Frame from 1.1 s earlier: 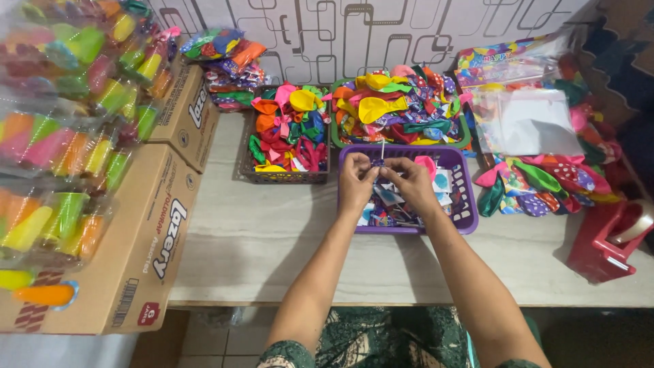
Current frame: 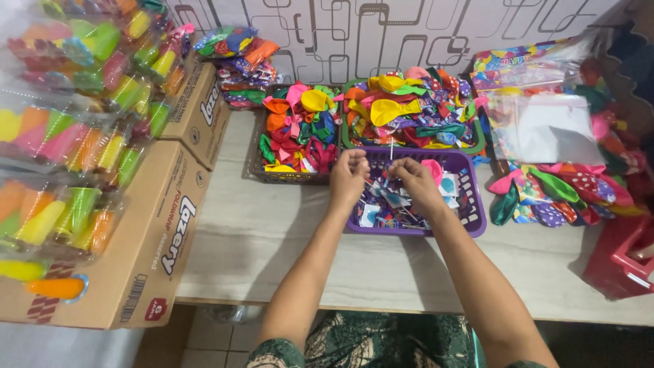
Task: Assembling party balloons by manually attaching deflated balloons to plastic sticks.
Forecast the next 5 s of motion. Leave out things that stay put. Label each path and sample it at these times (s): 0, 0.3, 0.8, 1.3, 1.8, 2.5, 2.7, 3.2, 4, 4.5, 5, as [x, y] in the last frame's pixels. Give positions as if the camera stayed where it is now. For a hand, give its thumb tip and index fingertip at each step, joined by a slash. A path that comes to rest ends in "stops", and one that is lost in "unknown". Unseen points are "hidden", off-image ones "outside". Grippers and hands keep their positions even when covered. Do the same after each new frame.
white plastic stick with purple end: [391, 155] [375, 153] [345, 138] [345, 139] [323, 136] [387, 146] [395, 148] [388, 154] [387, 171] [390, 172] [393, 176]
green deflated balloon: [266, 147] [266, 147] [266, 147] [271, 143] [276, 139] [365, 167] [379, 162] [388, 169] [378, 160] [376, 155] [383, 162]
left hand: [365, 164]/[364, 156] [318, 155]/[318, 148] [300, 140]/[302, 134] [266, 142]/[265, 132] [265, 130]/[263, 124] [361, 173]/[360, 157] [369, 166]/[365, 156] [388, 159]/[383, 160] [376, 156]/[371, 142] [387, 169]/[372, 140] [393, 173]/[379, 138]
right hand: [391, 168]/[389, 167] [381, 171]/[378, 168] [346, 154]/[350, 151] [344, 154]/[346, 151] [323, 156]/[327, 147] [387, 157]/[387, 153] [397, 158]/[399, 155] [393, 171]/[392, 166] [395, 190]/[396, 178] [397, 190]/[396, 177] [396, 188]/[401, 169]

